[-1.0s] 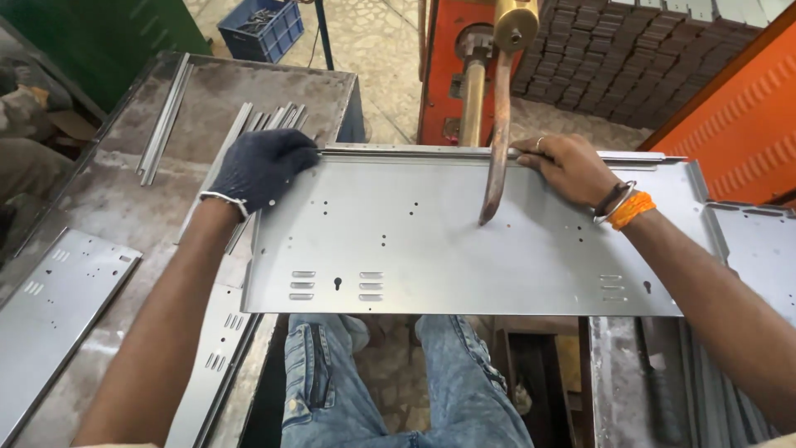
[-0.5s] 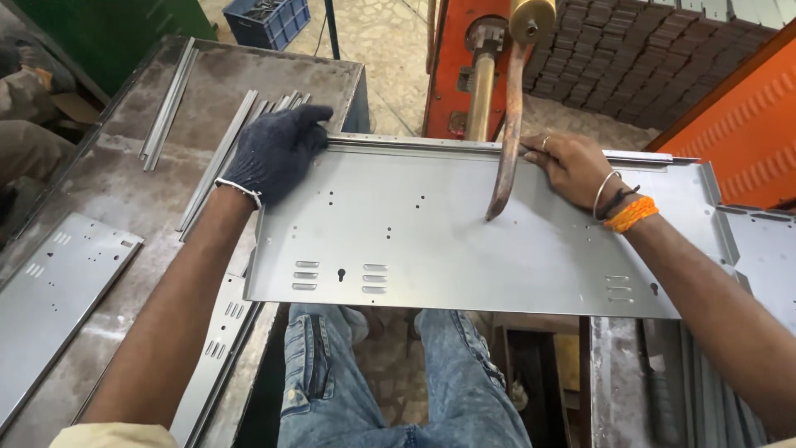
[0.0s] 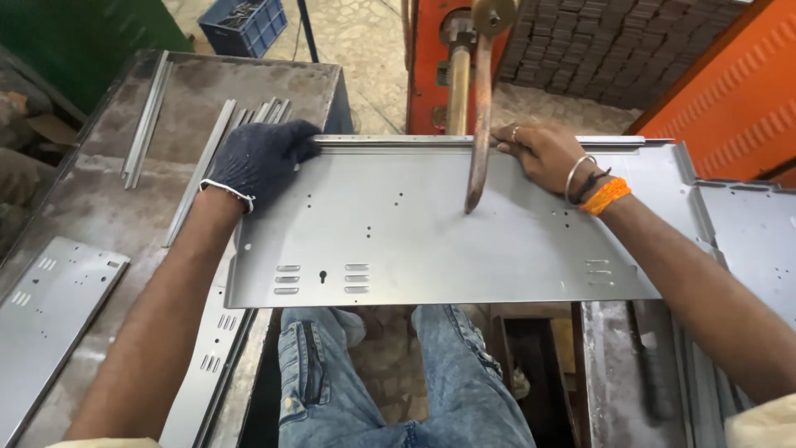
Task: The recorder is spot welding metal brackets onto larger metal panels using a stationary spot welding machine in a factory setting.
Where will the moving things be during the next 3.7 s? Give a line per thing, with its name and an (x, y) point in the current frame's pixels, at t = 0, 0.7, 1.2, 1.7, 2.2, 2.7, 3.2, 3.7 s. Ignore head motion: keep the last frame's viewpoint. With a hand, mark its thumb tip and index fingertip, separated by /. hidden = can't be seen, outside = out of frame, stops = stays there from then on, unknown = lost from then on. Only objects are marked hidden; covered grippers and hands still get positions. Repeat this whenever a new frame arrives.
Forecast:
large gray metal panel with vents: (465, 223) (479, 281) (483, 295) (557, 304) (607, 301) (636, 295) (444, 293) (373, 287)
long thin metal bracket strip: (470, 144) (495, 192) (504, 205) (574, 212) (611, 213) (639, 208) (472, 203) (407, 198)
left hand: (310, 149)/(315, 128) (316, 198)/(319, 184) (329, 202)/(332, 188) (394, 207)/(401, 199) (443, 177)/(443, 154) (451, 175)/(454, 147) (299, 204)/(288, 180) (396, 215)/(392, 182)
right hand: (504, 144)/(493, 133) (521, 191)/(535, 195) (536, 216)/(533, 200) (577, 216)/(597, 210) (609, 211)/(628, 209) (623, 217)/(657, 215) (555, 213)/(564, 203) (500, 204)/(514, 211)

